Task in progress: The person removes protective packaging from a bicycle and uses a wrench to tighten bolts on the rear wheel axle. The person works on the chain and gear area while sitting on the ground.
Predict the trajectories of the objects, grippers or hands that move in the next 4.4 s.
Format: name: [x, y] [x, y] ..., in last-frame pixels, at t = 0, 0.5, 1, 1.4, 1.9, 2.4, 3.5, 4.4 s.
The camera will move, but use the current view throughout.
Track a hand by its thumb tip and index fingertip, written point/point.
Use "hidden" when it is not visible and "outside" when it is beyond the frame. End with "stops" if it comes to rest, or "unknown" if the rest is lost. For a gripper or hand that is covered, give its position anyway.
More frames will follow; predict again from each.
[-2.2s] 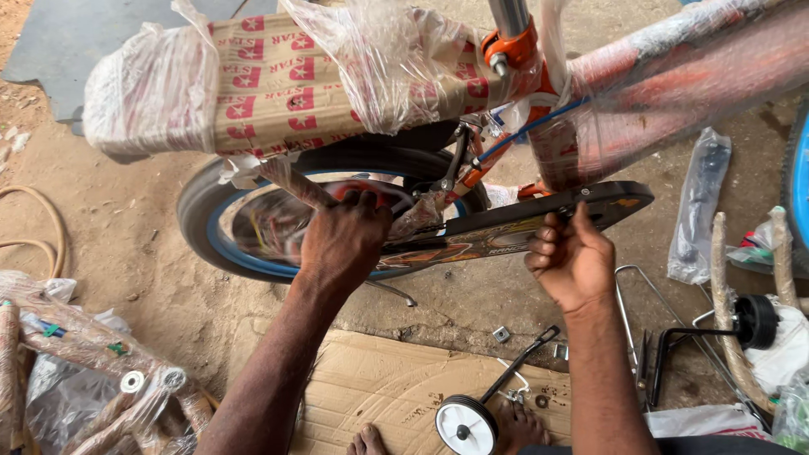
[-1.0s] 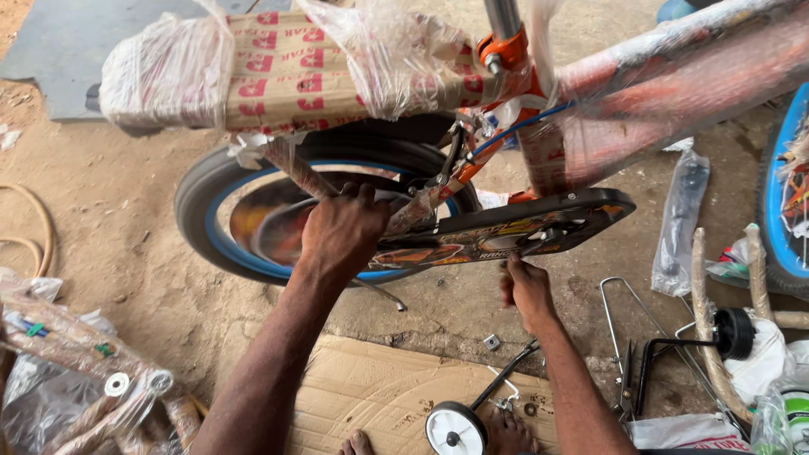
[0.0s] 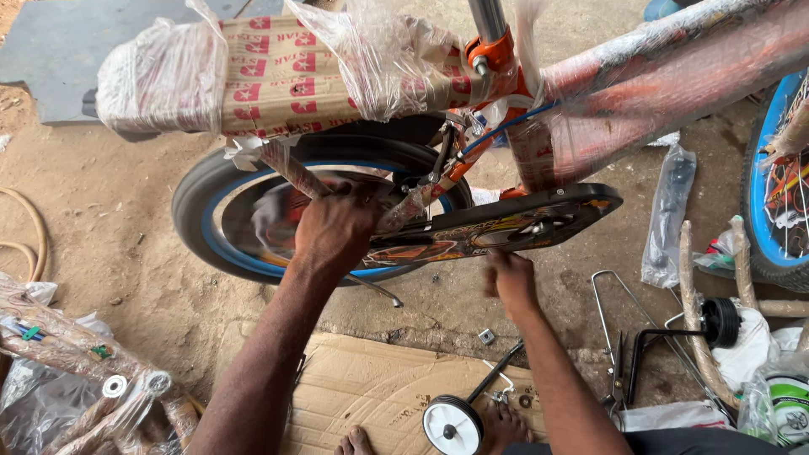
orange children's bicycle in protective wrapping: [474, 152] [482, 185] [480, 176] [470, 169] [467, 134] [466, 149] [464, 150] [455, 155]
left hand: [360, 216]/[365, 210] [372, 248]/[370, 248] [373, 244]/[373, 242] [363, 225]/[364, 229] [362, 191]/[364, 197] [361, 204]/[362, 209] [361, 199]/[366, 200] [279, 191]/[315, 179]
right hand: [514, 244]/[506, 252] [573, 253]/[559, 259] [565, 241]/[564, 248] [568, 239]/[568, 248] [566, 235]/[555, 254] [574, 236]/[563, 251] [568, 242]/[552, 258] [549, 233]/[535, 240]

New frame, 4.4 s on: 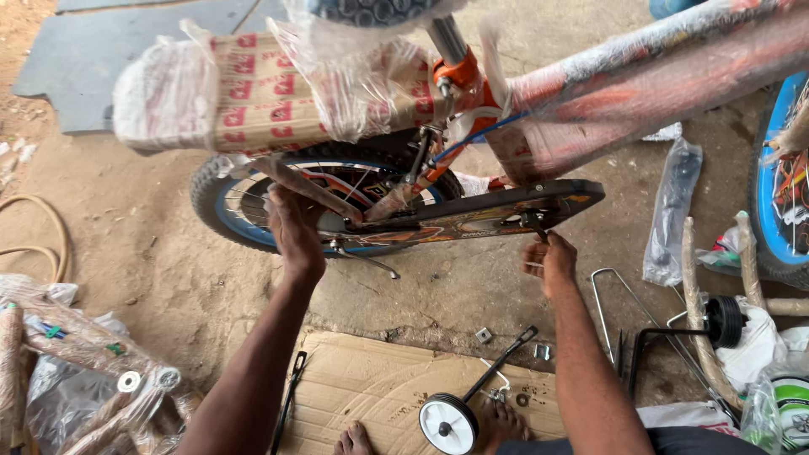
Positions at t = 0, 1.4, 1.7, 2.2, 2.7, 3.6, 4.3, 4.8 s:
orange children's bicycle in protective wrapping: [449, 154] [435, 226] [440, 215] [441, 188] [443, 183] [441, 168] [459, 183] [451, 197]
left hand: [271, 194]/[308, 182] [524, 237]/[527, 205] [523, 216]/[516, 205] [519, 193]/[511, 185] [515, 201]/[509, 198] [518, 182]/[510, 185] [576, 227]/[575, 224] [415, 292]/[433, 276]
right hand: [549, 230]/[535, 237] [548, 257]/[533, 265] [547, 258]/[535, 273] [568, 254]/[556, 267] [527, 262]/[523, 283] [577, 229]/[586, 234] [550, 243]/[570, 239] [538, 235]/[559, 229]

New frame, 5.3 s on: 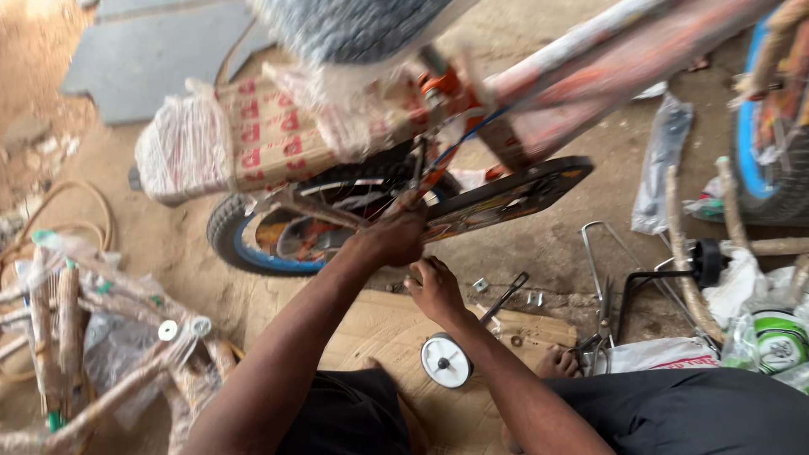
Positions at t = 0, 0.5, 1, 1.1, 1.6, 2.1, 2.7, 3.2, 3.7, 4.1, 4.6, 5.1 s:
orange children's bicycle in protective wrapping: [449, 152] [462, 163] [456, 163] [465, 166] [480, 162] [480, 166] [482, 167] [475, 168] [474, 161] [466, 168] [460, 162] [467, 147]
left hand: [413, 240]/[425, 215] [435, 245]/[443, 202] [453, 246]/[436, 196] [455, 250]/[436, 200] [453, 242]/[444, 199] [456, 243]/[447, 207] [461, 252]/[447, 215] [454, 247]/[439, 202] [436, 247]/[432, 218] [415, 230]/[406, 223] [419, 214]/[411, 210] [422, 201]/[413, 206]
right hand: [401, 273]/[408, 262] [367, 277]/[373, 241] [382, 281]/[394, 250] [385, 279]/[400, 249] [404, 270]/[420, 256] [408, 269]/[418, 255] [390, 276]/[396, 268] [392, 271]/[391, 259] [405, 265]/[409, 249] [400, 275]/[406, 252] [441, 249]/[447, 232] [559, 173]/[561, 171]

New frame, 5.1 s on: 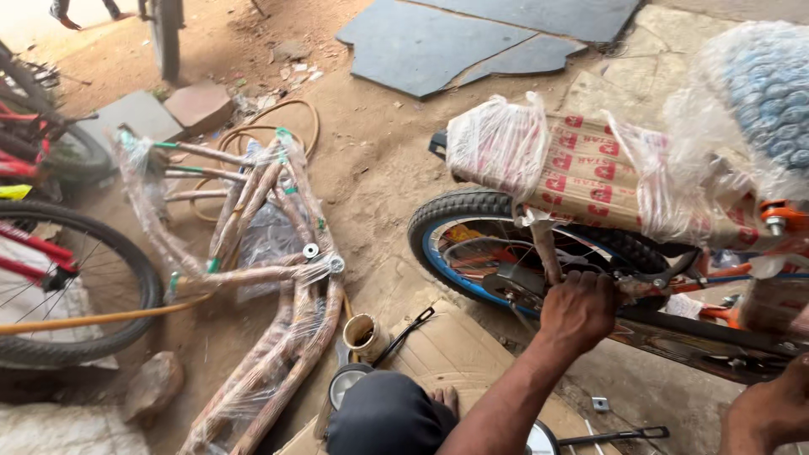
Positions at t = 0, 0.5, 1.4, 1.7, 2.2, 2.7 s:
orange children's bicycle in protective wrapping: [695, 272] [704, 267] [677, 318] [658, 331] [694, 316] [692, 315]
left hand: [620, 295]/[603, 293] [617, 291]/[602, 290] [603, 338]/[593, 320] [600, 346]/[582, 338] [620, 350]/[604, 340] [629, 350]/[600, 349]
right hand: [793, 362]/[792, 360] outside/[804, 374] outside outside outside outside

